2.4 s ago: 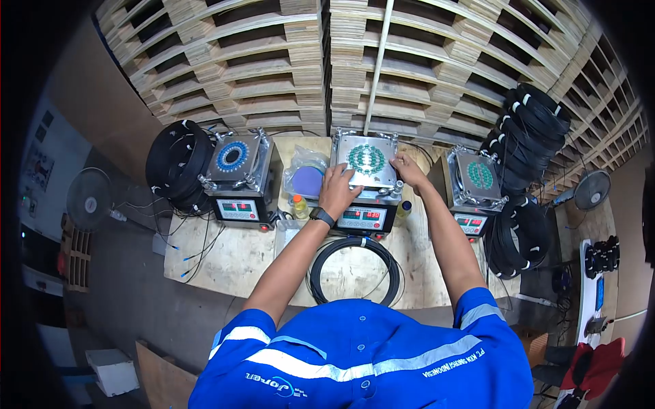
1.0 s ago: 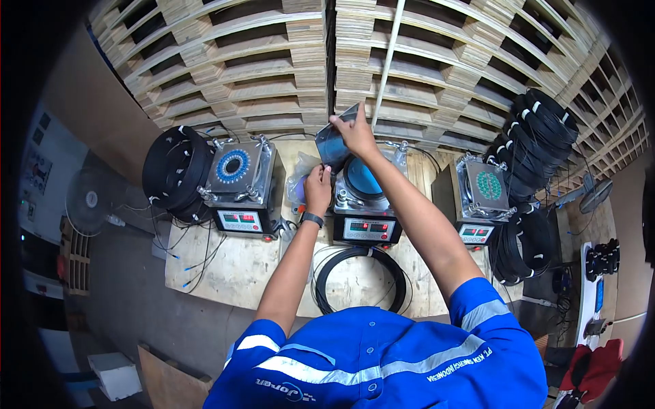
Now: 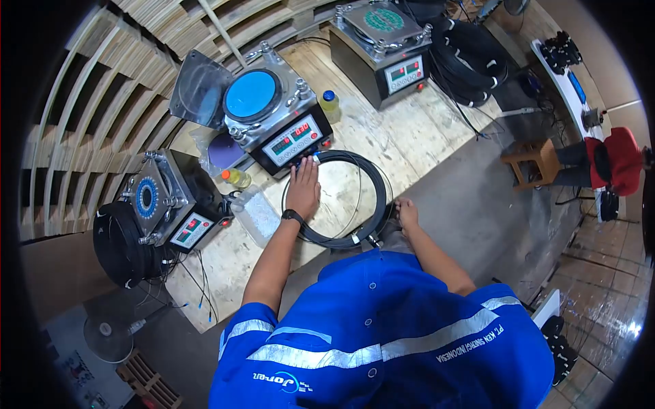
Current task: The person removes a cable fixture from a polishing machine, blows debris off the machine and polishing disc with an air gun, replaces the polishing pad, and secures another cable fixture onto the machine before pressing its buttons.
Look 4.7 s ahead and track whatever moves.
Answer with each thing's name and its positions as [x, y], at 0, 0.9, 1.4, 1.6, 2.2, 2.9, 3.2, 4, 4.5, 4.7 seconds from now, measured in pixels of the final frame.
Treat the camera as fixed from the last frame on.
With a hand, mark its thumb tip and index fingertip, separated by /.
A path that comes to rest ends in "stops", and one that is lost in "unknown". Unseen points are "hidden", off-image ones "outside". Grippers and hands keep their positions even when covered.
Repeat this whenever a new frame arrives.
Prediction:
air gun with green coiled hose: [394, 212] [371, 235] [378, 251] [384, 260] [474, 243] [454, 161] [273, 80] [271, 120] [275, 99] [264, 107]
left hand: [322, 183]/[317, 161] [327, 231]/[318, 217] [328, 231]/[316, 217] [327, 229]/[315, 216] [331, 228]/[324, 219] [463, 203]/[446, 161] [357, 125]/[360, 137] [245, 110]/[224, 108] [251, 108]/[224, 108] [251, 108]/[222, 109]
right hand: [404, 198]/[401, 196] [367, 230]/[369, 224] [385, 246]/[389, 248] [392, 252]/[397, 253] [498, 235]/[499, 235] [429, 126]/[435, 103] [262, 107]/[267, 74] [272, 130]/[274, 113] [279, 109]/[282, 92] [264, 118]/[263, 105]

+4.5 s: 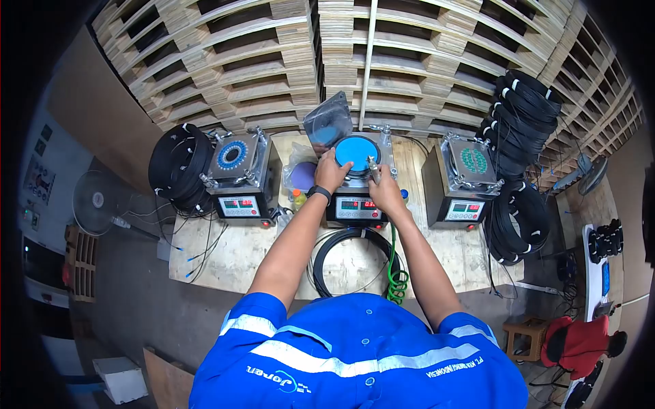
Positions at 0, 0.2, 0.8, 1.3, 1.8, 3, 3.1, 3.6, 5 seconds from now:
air gun with green coiled hose: [374, 170] [363, 170] [365, 141] [354, 140] [348, 130] [346, 148] [352, 145] [352, 133] [381, 167]
left hand: [353, 163]/[335, 148] [352, 162]/[333, 147] [345, 159]/[331, 140] [339, 154]/[315, 139] [316, 138]/[313, 138] [310, 133]/[314, 138] [309, 133]/[314, 138] [309, 133]/[314, 138] [368, 169]/[351, 144]
right hand: [372, 178]/[380, 168] [359, 176]/[364, 167] [357, 143]/[364, 136] [349, 146]/[355, 137] [340, 138]/[345, 128] [342, 154]/[348, 148] [347, 151]/[354, 144] [343, 141]/[351, 133] [377, 175]/[385, 166]

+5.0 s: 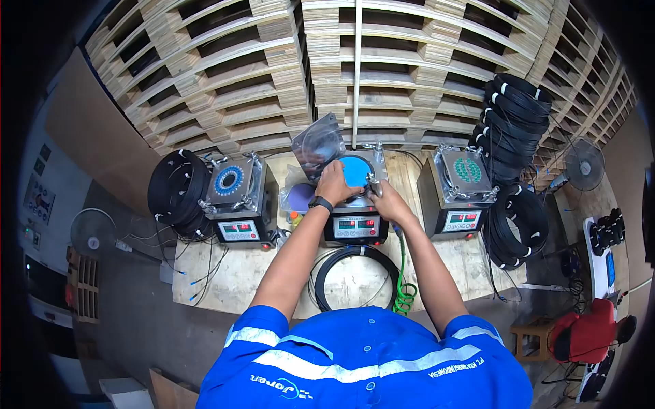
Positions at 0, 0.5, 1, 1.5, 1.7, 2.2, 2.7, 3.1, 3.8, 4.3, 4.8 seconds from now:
air gun with green coiled hose: [375, 186] [375, 191] [385, 197] [379, 193] [379, 195] [374, 197] [358, 195] [356, 195] [362, 197] [357, 181] [360, 175]
round blue polishing pad with dark underside: [352, 171] [352, 171] [351, 172] [350, 170] [350, 169] [343, 158] [348, 160] [348, 161] [351, 161] stops
left hand: [363, 189]/[344, 165] [361, 190]/[352, 171] [360, 189]/[354, 174] [358, 186]/[352, 166] [359, 184]/[351, 165] [339, 161]/[333, 153] [339, 165]/[338, 156] [339, 166]/[338, 157] [344, 169]/[337, 153] [348, 172]/[339, 150] [349, 172]/[340, 154]
right hand: [371, 194]/[379, 185] [369, 199]/[376, 190] [378, 204]/[381, 198] [375, 200]/[381, 195] [373, 202]/[380, 195] [367, 201]/[371, 196] [351, 200]/[358, 193] [352, 201]/[359, 192] [358, 202]/[367, 195] [350, 186]/[356, 176] [353, 178]/[359, 171]

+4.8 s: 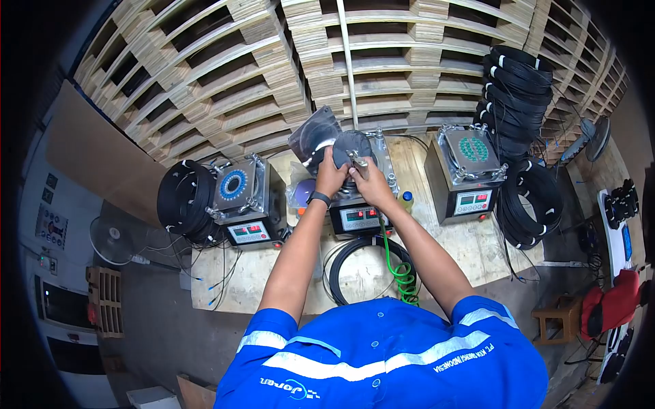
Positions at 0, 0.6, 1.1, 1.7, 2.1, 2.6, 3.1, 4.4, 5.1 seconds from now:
air gun with green coiled hose: [360, 166] [356, 166] [370, 171] [378, 167] [383, 156] [357, 163] [359, 155] [370, 160] [363, 189]
round blue polishing pad with dark underside: [352, 150] [352, 150] [351, 150] [350, 150] [350, 150] [352, 150] [349, 150] [347, 150] [325, 141]
left hand: [350, 164]/[338, 146] [349, 162]/[338, 148] [348, 162]/[338, 147] [345, 161]/[335, 147] [347, 161]/[337, 148] [345, 161]/[335, 148] [344, 161]/[333, 148] [345, 161]/[335, 148] [325, 155]/[312, 150]
right hand: [353, 170]/[359, 162] [351, 170]/[359, 163] [365, 175]/[374, 170] [370, 170]/[378, 166] [374, 158]/[380, 158] [348, 170]/[350, 164] [352, 160]/[360, 152] [365, 165]/[374, 156] [361, 197]/[365, 182]

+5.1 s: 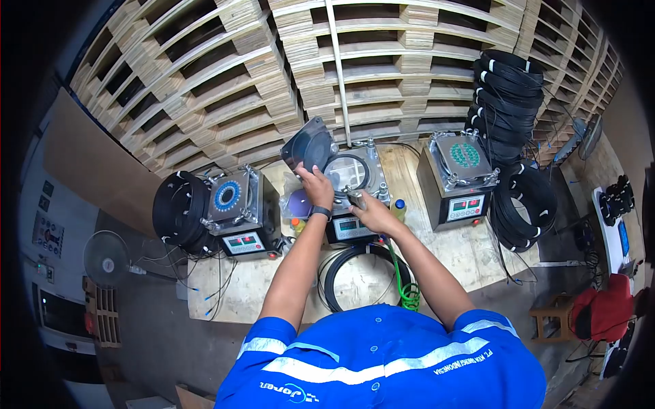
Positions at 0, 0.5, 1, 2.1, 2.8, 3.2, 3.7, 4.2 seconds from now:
air gun with green coiled hose: [355, 198] [355, 191] [360, 192] [349, 177] [356, 182] [365, 184] [383, 194] [371, 189]
round blue polishing pad with dark underside: [316, 151] [316, 153] [314, 154] [309, 154] [310, 154] [308, 151] [345, 173] [344, 173]
left hand: [317, 166]/[304, 161] [317, 167]/[305, 162] [316, 167]/[304, 163] [313, 168]/[298, 166] [314, 169]/[300, 165] [323, 170]/[315, 162] [349, 195]/[345, 183] [348, 189]/[340, 174]
right hand: [352, 207]/[357, 192] [358, 202]/[363, 187] [362, 202]/[369, 187] [348, 187]/[356, 174] [352, 192]/[359, 181] [359, 192]/[365, 184] [375, 201]/[377, 201] [367, 195]/[374, 188]

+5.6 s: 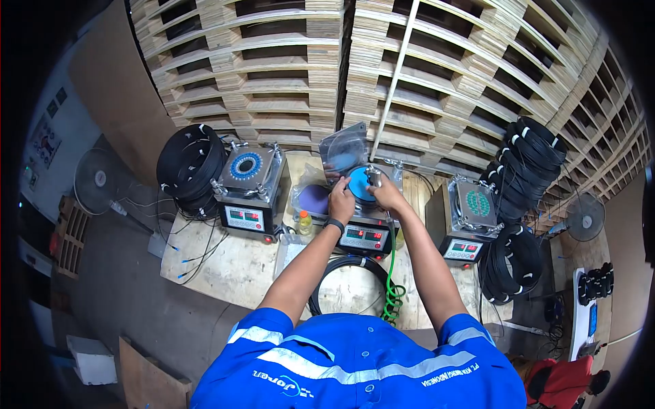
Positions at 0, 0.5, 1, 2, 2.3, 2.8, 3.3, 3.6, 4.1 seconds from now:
square metal fixture plate with green connectors: [344, 149] [344, 149] [344, 149] [344, 148] [345, 147] [383, 156] [396, 182] [400, 198] [393, 192]
air gun with green coiled hose: [374, 178] [410, 182] [389, 200] [373, 194] [380, 184] [425, 183] [437, 200] [446, 213] [444, 210]
left hand: [346, 188]/[349, 176] [347, 189]/[353, 180] [347, 190]/[353, 180] [338, 159]/[330, 152] [340, 163]/[340, 160] [361, 167]/[376, 152] [377, 195]/[395, 183] [386, 224]/[389, 175] [375, 178]/[380, 176]
right hand: [370, 184]/[378, 173] [404, 186]/[409, 181] [384, 210]/[390, 201] [365, 204]/[368, 196] [371, 190]/[380, 181] [423, 176]/[415, 178] [430, 195]/[428, 192] [437, 211]/[434, 205] [436, 209]/[442, 203]

